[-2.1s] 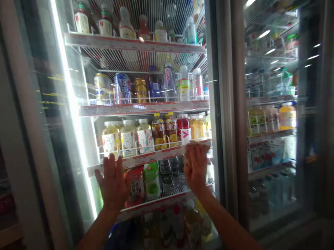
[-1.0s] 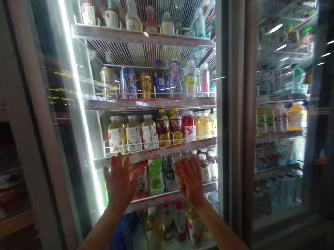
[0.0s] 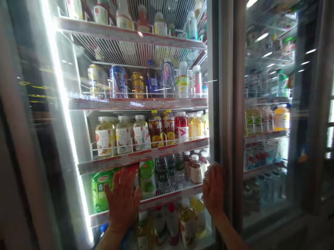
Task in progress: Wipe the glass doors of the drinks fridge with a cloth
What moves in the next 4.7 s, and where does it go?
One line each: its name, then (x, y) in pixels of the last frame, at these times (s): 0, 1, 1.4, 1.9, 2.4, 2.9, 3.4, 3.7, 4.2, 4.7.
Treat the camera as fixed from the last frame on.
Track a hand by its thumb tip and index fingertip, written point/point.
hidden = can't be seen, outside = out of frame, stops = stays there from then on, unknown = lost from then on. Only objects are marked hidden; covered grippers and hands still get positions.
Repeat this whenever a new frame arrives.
small beige cleaning cloth: (213, 172) (199, 160) (192, 145) (183, 144) (170, 133) (196, 110) (205, 93) (190, 93) (201, 71) (200, 58)
left hand: (137, 187)/(132, 174) (138, 192)/(134, 178) (137, 185)/(131, 170) (143, 166)/(137, 152) (139, 152)/(135, 135) (136, 133)/(133, 116) (129, 128)/(128, 112) (125, 102)/(119, 85) (123, 104)/(117, 86) (108, 92)/(101, 74)
right hand: (201, 181)/(209, 170) (185, 177)/(189, 163) (177, 165)/(182, 150) (180, 159)/(183, 144) (171, 146)/(168, 131) (184, 124)/(187, 107) (192, 105)/(196, 89) (181, 107)/(178, 91) (188, 83)/(190, 69) (185, 69)/(188, 54)

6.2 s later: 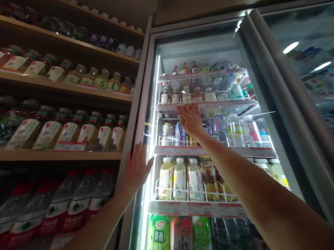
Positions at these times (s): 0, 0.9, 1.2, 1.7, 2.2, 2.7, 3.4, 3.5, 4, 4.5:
small beige cleaning cloth: (187, 110) (199, 131) (234, 125) (250, 137) (279, 161) (245, 154) (229, 151) (253, 134) (273, 139) (262, 151)
left hand: (152, 158)/(146, 145) (159, 153)/(152, 139) (180, 155)/(174, 140) (191, 157)/(186, 141) (209, 160)/(204, 143) (207, 164)/(204, 146) (193, 165)/(188, 148) (193, 165)/(188, 148) (216, 177)/(213, 159) (214, 186)/(214, 168)
right hand: (182, 119)/(179, 109) (196, 147)/(190, 136) (224, 141)/(221, 128) (244, 151)/(239, 138) (272, 169)/(268, 152) (245, 168)/(235, 153) (234, 161)/(224, 149) (244, 150)/(238, 137) (265, 154)/(262, 139) (255, 167)/(254, 150)

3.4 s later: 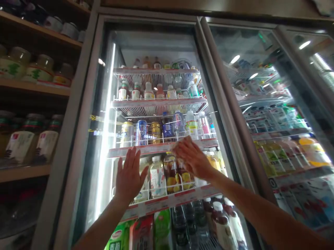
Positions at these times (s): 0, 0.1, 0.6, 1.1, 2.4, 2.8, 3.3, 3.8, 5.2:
small beige cleaning cloth: (181, 147) (199, 129) (212, 132) (204, 143) (123, 191) (91, 216) (133, 213) (175, 170) (224, 231)
left hand: (147, 166)/(140, 149) (147, 166)/(140, 149) (168, 174)/(165, 157) (167, 182)/(165, 165) (93, 225)/(88, 205) (72, 244)/(68, 218) (97, 233)/(94, 208) (139, 215)/(134, 193) (181, 243)/(178, 219)
right hand: (184, 155)/(176, 145) (192, 144)/(188, 133) (208, 145)/(205, 133) (200, 158)/(198, 144) (129, 200)/(112, 190) (96, 228)/(78, 222) (138, 224)/(118, 222) (175, 197)/(167, 183) (226, 247)/(218, 229)

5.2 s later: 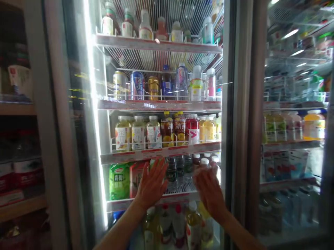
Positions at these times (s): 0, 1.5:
small beige cleaning cloth: (205, 174) (145, 202)
left hand: (167, 178)/(168, 163) (123, 215)/(123, 197)
right hand: (203, 183)/(199, 172) (149, 210)/(138, 203)

